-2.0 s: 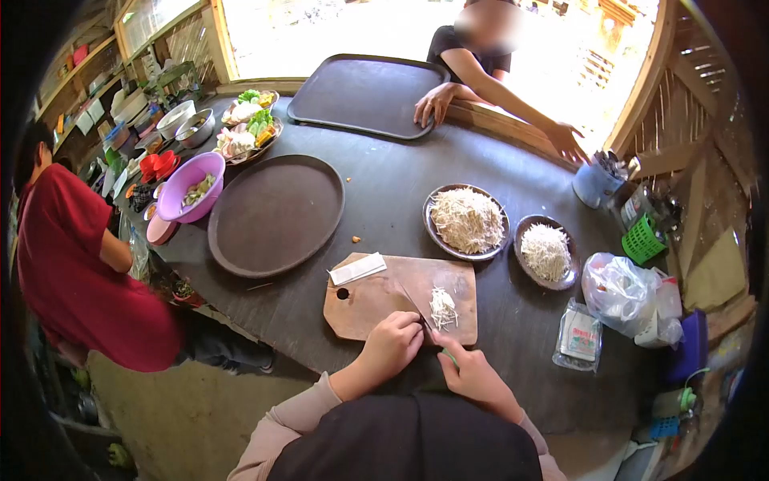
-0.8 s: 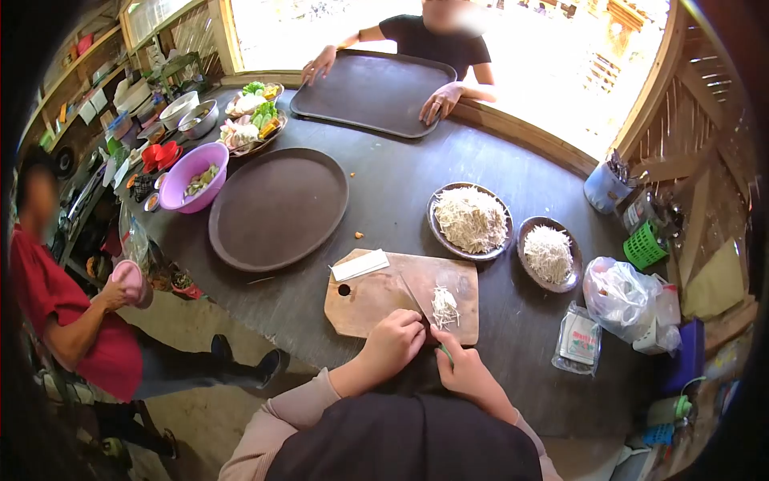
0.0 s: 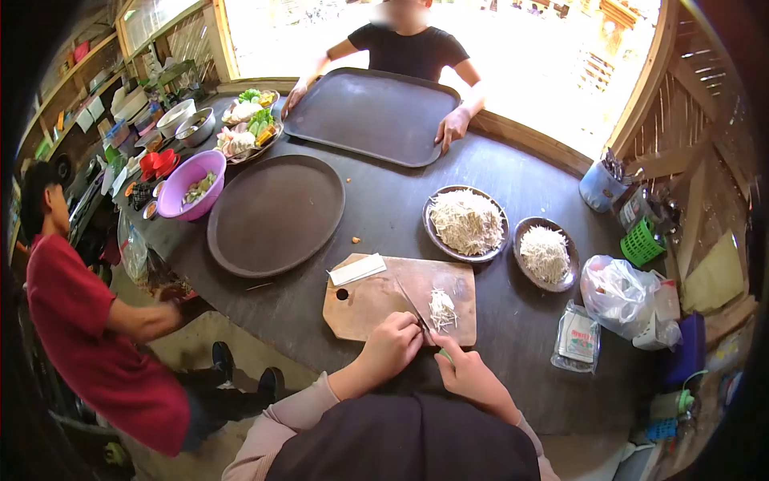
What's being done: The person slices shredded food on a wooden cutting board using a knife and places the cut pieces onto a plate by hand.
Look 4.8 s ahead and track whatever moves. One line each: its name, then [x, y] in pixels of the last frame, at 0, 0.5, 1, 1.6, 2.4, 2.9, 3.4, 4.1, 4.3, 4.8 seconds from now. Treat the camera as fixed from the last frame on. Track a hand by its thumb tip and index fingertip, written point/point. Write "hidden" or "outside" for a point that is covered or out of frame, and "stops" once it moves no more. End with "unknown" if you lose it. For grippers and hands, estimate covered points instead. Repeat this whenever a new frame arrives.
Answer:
green-handled knife: [427, 327] [425, 328] [424, 325] [424, 326] [426, 326] [427, 327] [424, 326] [436, 328] [428, 337] [443, 339]
left hand: [420, 333]/[417, 330] [420, 336]/[417, 332] [419, 336]/[416, 331] [420, 336]/[417, 331] [418, 338]/[417, 331] [417, 338]/[416, 332] [420, 338]/[417, 332] [408, 325]/[412, 318] [382, 298]/[386, 282] [362, 278]/[358, 259]
right hand: [437, 355]/[432, 330] [435, 354]/[431, 328] [437, 354]/[434, 329] [434, 353]/[431, 328] [436, 354]/[433, 329] [437, 355]/[433, 330] [433, 353]/[429, 328] [446, 345]/[444, 320] [437, 356]/[429, 333] [447, 353]/[442, 329]

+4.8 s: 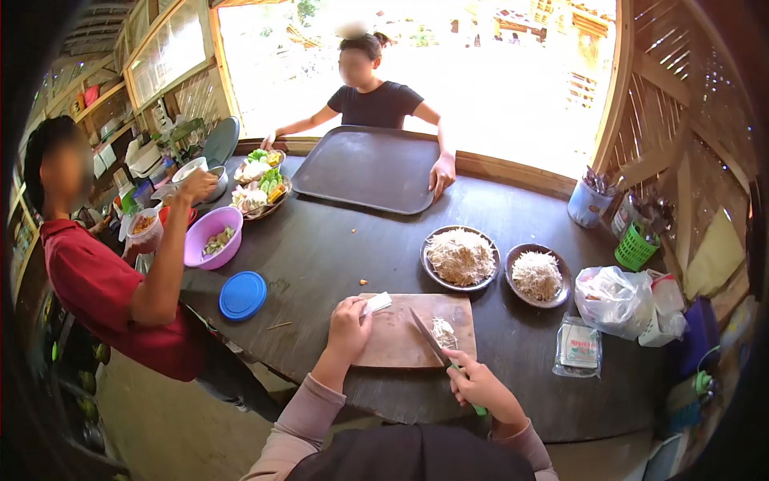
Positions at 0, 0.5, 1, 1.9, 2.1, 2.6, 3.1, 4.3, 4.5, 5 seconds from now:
white folded food strip: [374, 304] [373, 305] [399, 333] hidden hidden hidden hidden hidden hidden hidden
left hand: [370, 312]/[366, 296] [368, 309]/[364, 290] [402, 340]/[406, 327] [419, 359]/[427, 347] stops

